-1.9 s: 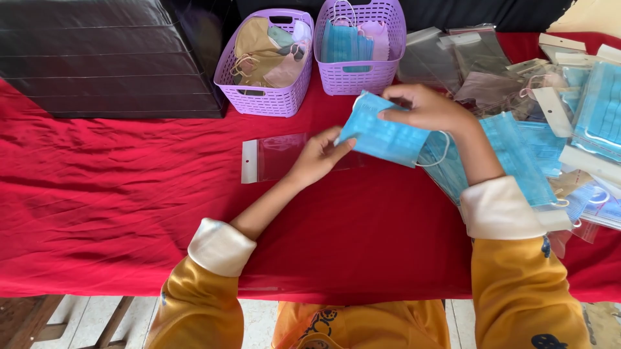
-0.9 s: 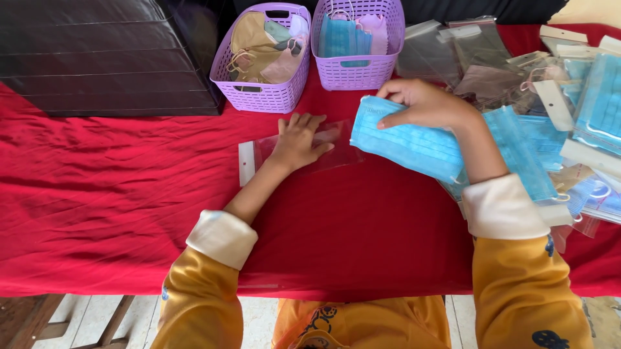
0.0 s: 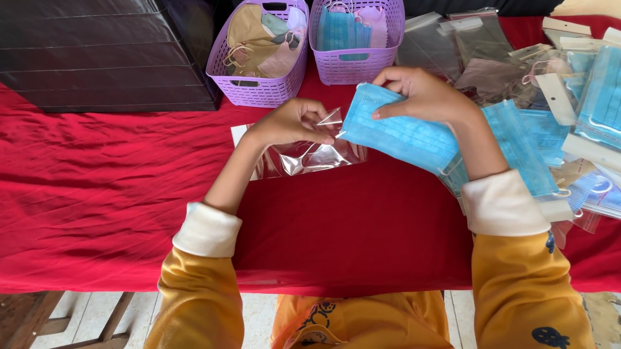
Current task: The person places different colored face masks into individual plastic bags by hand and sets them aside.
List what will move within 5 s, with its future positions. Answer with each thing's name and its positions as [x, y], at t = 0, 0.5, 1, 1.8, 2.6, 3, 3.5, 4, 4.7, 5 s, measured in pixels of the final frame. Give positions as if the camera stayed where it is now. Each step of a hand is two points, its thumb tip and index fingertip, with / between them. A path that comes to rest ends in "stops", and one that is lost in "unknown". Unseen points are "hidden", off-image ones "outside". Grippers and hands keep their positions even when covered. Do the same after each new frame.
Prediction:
blue surgical mask: [400, 129] [396, 138] [392, 136] [398, 139] [387, 130] [369, 86] [361, 96] [349, 98] [331, 102] [321, 111]
clear bag with white header: [303, 148] [304, 148] [304, 151] [307, 150] [315, 145] [313, 128] [312, 124] [324, 117] [322, 108] [317, 111]
left hand: [331, 144]/[326, 130] [334, 142]/[337, 124] [346, 131]/[345, 134] [343, 130]/[346, 127] [344, 119]/[346, 117] [334, 93]/[330, 92] [340, 100]/[332, 102] [341, 91]/[340, 85] [343, 80]/[342, 73] [348, 79]/[344, 68]
right hand: [372, 117]/[370, 101] [373, 133]/[367, 103] [365, 135]/[360, 97] [368, 142]/[353, 91] [358, 119]/[348, 70] [393, 60]/[420, 24] [384, 74]/[394, 79] [372, 69]/[398, 75] [361, 77]/[371, 63] [355, 79]/[353, 82]

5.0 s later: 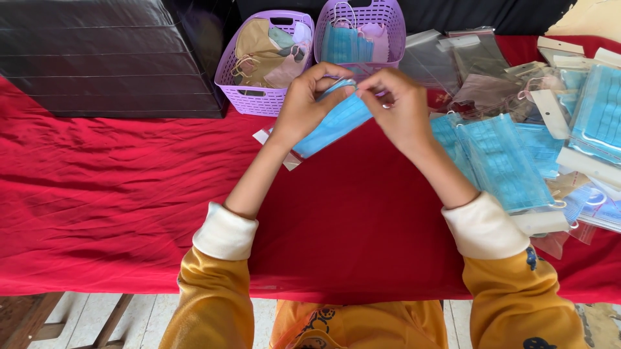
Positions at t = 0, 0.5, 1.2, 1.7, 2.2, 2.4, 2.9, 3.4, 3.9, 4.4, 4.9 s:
blue surgical mask: [330, 118] [340, 105] [337, 139] [360, 126] [562, 104] outside outside stops
clear bag with white header: [325, 118] [335, 110] [334, 140] [354, 126] [559, 101] outside outside stops
pink face mask: [284, 73] [284, 73] [284, 73] [284, 73] [284, 73] [284, 73] [284, 73] [284, 73] [284, 73] [288, 59] [339, 44]
stack of bagged blue masks: [493, 165] [493, 165] [493, 165] [493, 165] [493, 165] [493, 165] [473, 162] [488, 159] [498, 162] stops
left hand: [353, 90]/[350, 79] [342, 95]/[334, 56] [347, 152]/[326, 124] [349, 157]/[342, 113] [352, 157]/[345, 121] [352, 157]/[343, 119] [354, 151]/[339, 110] [284, 65]/[274, 70] [272, 84]/[258, 67] [269, 73]/[261, 67] [324, 30]/[321, 18]
right hand: [360, 90]/[358, 92] [383, 70]/[383, 64] [335, 145]/[331, 121] [368, 112]/[365, 99] unknown

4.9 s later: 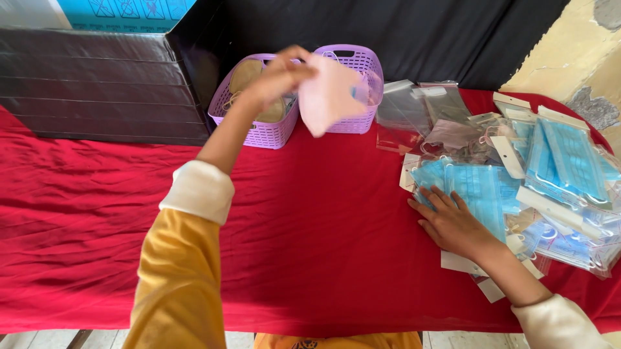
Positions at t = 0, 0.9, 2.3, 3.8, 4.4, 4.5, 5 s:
pink face mask: [328, 94] [351, 221] [350, 222] [347, 221] [354, 220] [354, 220] [370, 207]
small clear plastic bag: [399, 138] [396, 139] [336, 195] [306, 181] [289, 195] [285, 196] [282, 196]
left hand: [313, 77]/[310, 66] [354, 228]/[366, 201] [331, 184]/[339, 190] [304, 174]/[294, 157] [303, 189]/[291, 170] [300, 190]/[288, 165] [291, 181]/[291, 178]
right hand: [422, 222]/[410, 200] [389, 156]/[387, 138] [361, 180]/[349, 145] [359, 214]/[348, 193] [363, 207]/[345, 197] [362, 201]/[349, 196] [379, 194]/[370, 188]

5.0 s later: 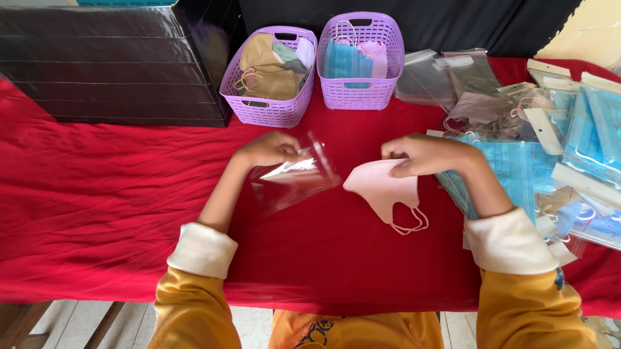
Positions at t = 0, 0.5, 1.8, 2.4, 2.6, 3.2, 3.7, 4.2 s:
pink face mask: [384, 187] [417, 78] [368, 148] [365, 165] [361, 170] [349, 162] [346, 166] [382, 151]
small clear plastic bag: [294, 176] [346, 156] [353, 159] [360, 167] [357, 169] [347, 162] [344, 166] [382, 151]
left hand: [303, 161]/[303, 158] [345, 149]/[343, 142] [352, 147]/[342, 148] [359, 151]/[361, 147] [354, 150]/[357, 147] [337, 130]/[331, 116] [365, 181]/[340, 148] [356, 171]/[342, 130]
right hand: [394, 173]/[385, 167] [436, 85]/[449, 70] [388, 129]/[384, 127] [387, 150]/[382, 150] [384, 154]/[377, 153] [365, 145]/[364, 142] [347, 158]/[339, 137] [385, 142]/[392, 98]

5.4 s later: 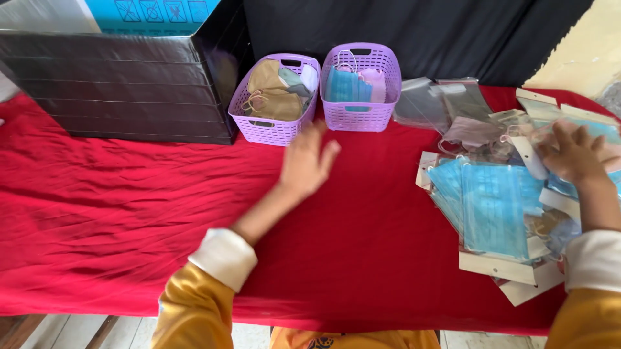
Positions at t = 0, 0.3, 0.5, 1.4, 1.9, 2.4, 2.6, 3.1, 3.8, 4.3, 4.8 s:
tan face mask: [278, 105] [278, 105] [291, 97] [278, 85] [371, 179] [375, 195] stops
small clear plastic bag: hidden hidden hidden [427, 103] [427, 103] [430, 105] [430, 104] [429, 106] [445, 133] [395, 183] [371, 167]
left hand: [334, 143]/[326, 124] [290, 100]/[289, 98] [286, 106]/[293, 98] [270, 84]/[272, 88] [361, 194]/[362, 186] [378, 237]/[379, 207] [377, 239]/[380, 209] [379, 239]/[381, 208] [377, 196]/[376, 163] [377, 174]/[383, 170] [361, 173]/[367, 161]
right hand: [538, 144]/[555, 121] [439, 176]/[429, 163] [381, 225]/[362, 207] [379, 224]/[361, 211] [433, 130]/[432, 120] [439, 129]/[439, 117] [443, 137]/[445, 116] [429, 126]/[426, 127] [434, 115]/[431, 124] [394, 156]/[388, 159] [390, 166]/[375, 153]

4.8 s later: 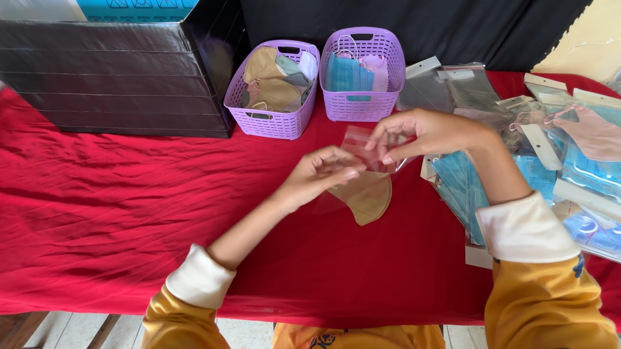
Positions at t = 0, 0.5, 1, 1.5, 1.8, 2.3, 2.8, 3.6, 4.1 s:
tan face mask: [366, 195] [366, 195] [361, 194] [426, 114] [479, 126] [456, 164] [407, 180] [382, 173] [371, 191]
small clear plastic bag: [361, 170] [346, 207] [337, 164] [345, 161] [355, 171] [374, 190] [386, 195] [388, 197] [375, 197]
left hand: [354, 171]/[361, 158] [333, 185]/[361, 189] [333, 161]/[339, 161] [343, 172]/[344, 164] [355, 187]/[358, 176] [374, 209]/[380, 197] [383, 205]/[390, 196] [362, 187]/[378, 184] [356, 179]/[368, 176]
right hand: [384, 164]/[368, 150] [362, 179]/[360, 181] [370, 189]/[363, 154] [451, 84]/[439, 82] [505, 71]/[494, 70] [451, 130]/[431, 120] [409, 156]/[394, 119] [391, 144]/[387, 134] [384, 166]/[373, 135]

